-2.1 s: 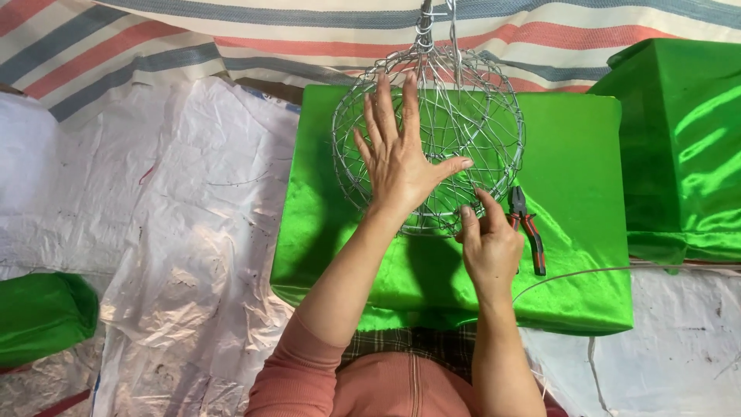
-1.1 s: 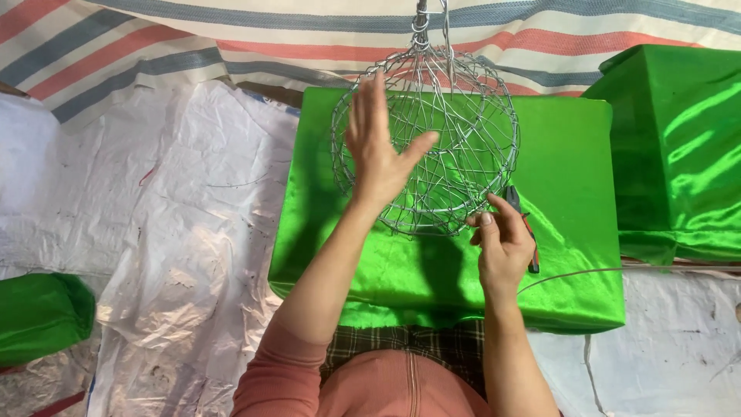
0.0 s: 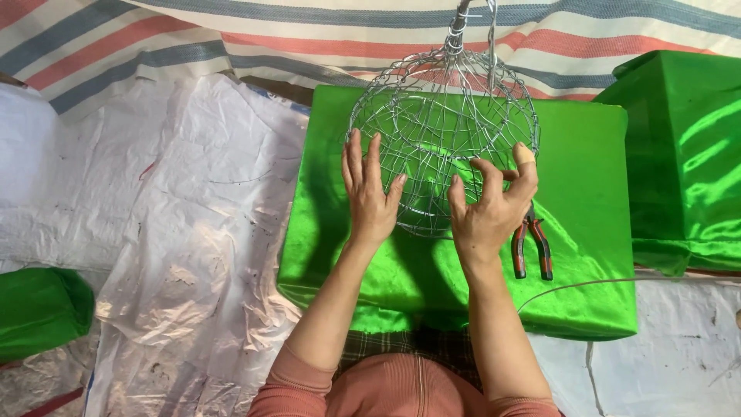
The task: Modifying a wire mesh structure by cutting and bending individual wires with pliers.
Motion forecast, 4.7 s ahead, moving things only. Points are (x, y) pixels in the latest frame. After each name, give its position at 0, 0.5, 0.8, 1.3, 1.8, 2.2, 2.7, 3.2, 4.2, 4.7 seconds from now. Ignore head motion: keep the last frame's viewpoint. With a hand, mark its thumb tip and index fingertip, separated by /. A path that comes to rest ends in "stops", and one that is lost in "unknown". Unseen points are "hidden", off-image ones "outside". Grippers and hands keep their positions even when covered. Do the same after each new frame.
left hand: (404, 173)/(377, 135) (401, 174)/(377, 135) (403, 175)/(379, 135) (413, 176)/(379, 135) (413, 187)/(366, 143) (419, 195)/(382, 149) (419, 196)/(387, 151) (437, 202)/(398, 161) (410, 243)/(398, 223) (407, 251)/(401, 230)
right hand: (456, 167)/(475, 159) (443, 177)/(466, 171) (454, 178)/(463, 178) (459, 204)/(488, 188) (459, 201)/(478, 190) (465, 199)/(478, 190) (468, 202)/(483, 191) (484, 198)/(516, 176) (442, 252)/(440, 244) (428, 240)/(430, 226)

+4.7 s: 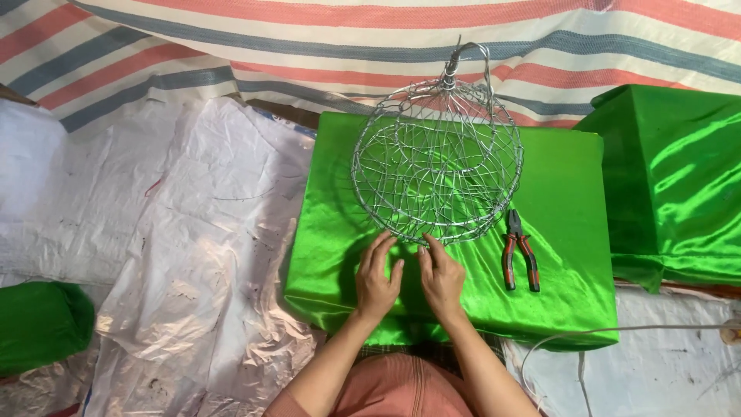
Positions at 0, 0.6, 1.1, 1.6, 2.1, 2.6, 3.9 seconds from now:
silver wire mesh basket: (438, 159) (441, 161) (439, 164) (440, 153) (440, 147) stops
red and black pliers: (518, 248) (518, 248) (517, 245) (519, 250) (446, 281) (440, 269) (430, 261)
left hand: (402, 258)/(397, 239) (414, 244)/(410, 225) (419, 243)/(413, 230) (427, 229)/(421, 225) (426, 224)/(420, 227) (421, 228)/(418, 229) (442, 210)/(413, 235)
right hand: (422, 247)/(423, 234) (423, 244)/(423, 237) (506, 264)/(520, 264) (523, 263)/(527, 266) (449, 316)/(443, 284) (447, 305)/(444, 288) (412, 296)/(423, 282)

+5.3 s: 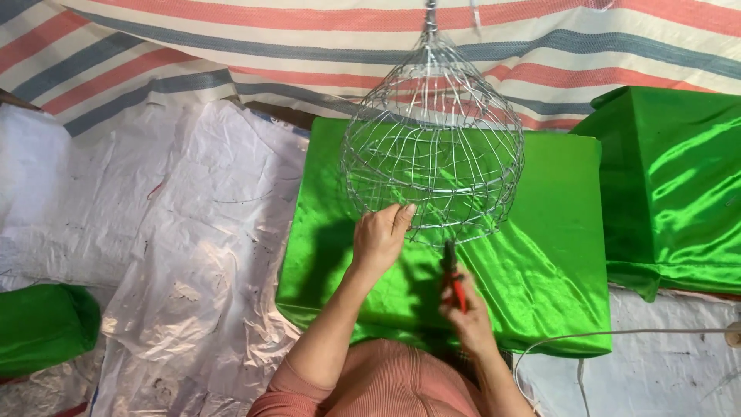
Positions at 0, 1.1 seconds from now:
silver wire mesh basket: (432, 144) (438, 158)
red and black pliers: (453, 278) (514, 247)
left hand: (411, 207)/(398, 232) (416, 243)/(414, 223)
right hand: (444, 313)/(451, 267) (482, 266)/(498, 247)

